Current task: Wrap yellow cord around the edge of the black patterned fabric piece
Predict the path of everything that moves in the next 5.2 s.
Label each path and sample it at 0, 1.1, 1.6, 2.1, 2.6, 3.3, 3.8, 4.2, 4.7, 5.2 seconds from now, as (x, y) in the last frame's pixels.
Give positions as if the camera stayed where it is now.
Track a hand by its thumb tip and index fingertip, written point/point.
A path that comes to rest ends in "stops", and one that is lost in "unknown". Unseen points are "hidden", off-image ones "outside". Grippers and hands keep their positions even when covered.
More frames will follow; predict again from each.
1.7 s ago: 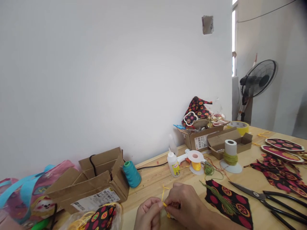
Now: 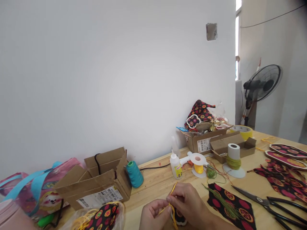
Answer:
left hand: (173, 205)/(173, 205) (166, 200)/(166, 204) (166, 201)/(169, 204) (168, 200)/(169, 206) (169, 199)/(171, 198) (165, 200)/(162, 193) (167, 199)/(162, 188) (170, 202)/(166, 192) (167, 200)/(163, 193) (169, 203)/(168, 197)
right hand: (169, 195)/(173, 206) (169, 195)/(170, 205) (170, 204)/(164, 203) (171, 203)/(165, 200) (171, 202)/(166, 202) (170, 203)/(165, 203) (171, 200)/(168, 201) (176, 198)/(177, 203) (174, 193)/(171, 184) (166, 200)/(169, 201)

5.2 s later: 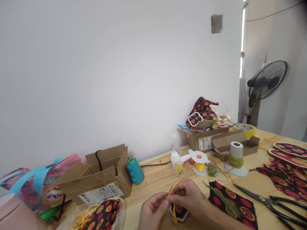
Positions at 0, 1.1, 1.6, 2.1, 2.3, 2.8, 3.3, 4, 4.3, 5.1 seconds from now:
left hand: (169, 200)/(169, 194) (174, 203)/(173, 204) (167, 198)/(168, 198) (168, 197)/(169, 199) (165, 195)/(165, 201) (171, 199)/(169, 199) (172, 200)/(172, 203) (171, 200)/(170, 200) (173, 199)/(173, 201) (168, 198)/(167, 199)
right hand: (167, 197)/(169, 198) (172, 180)/(173, 186) (175, 174)/(177, 181) (175, 174)/(177, 181) (174, 174)/(177, 181) (174, 175)/(176, 182) (176, 172)/(178, 180) (174, 175)/(177, 182) (176, 172)/(180, 179) (175, 175)/(178, 195)

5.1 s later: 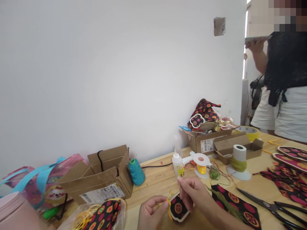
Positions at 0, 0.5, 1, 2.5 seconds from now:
right hand: (176, 177)/(180, 197) (170, 200)/(168, 206) (171, 194)/(171, 205) (169, 197)/(173, 205)

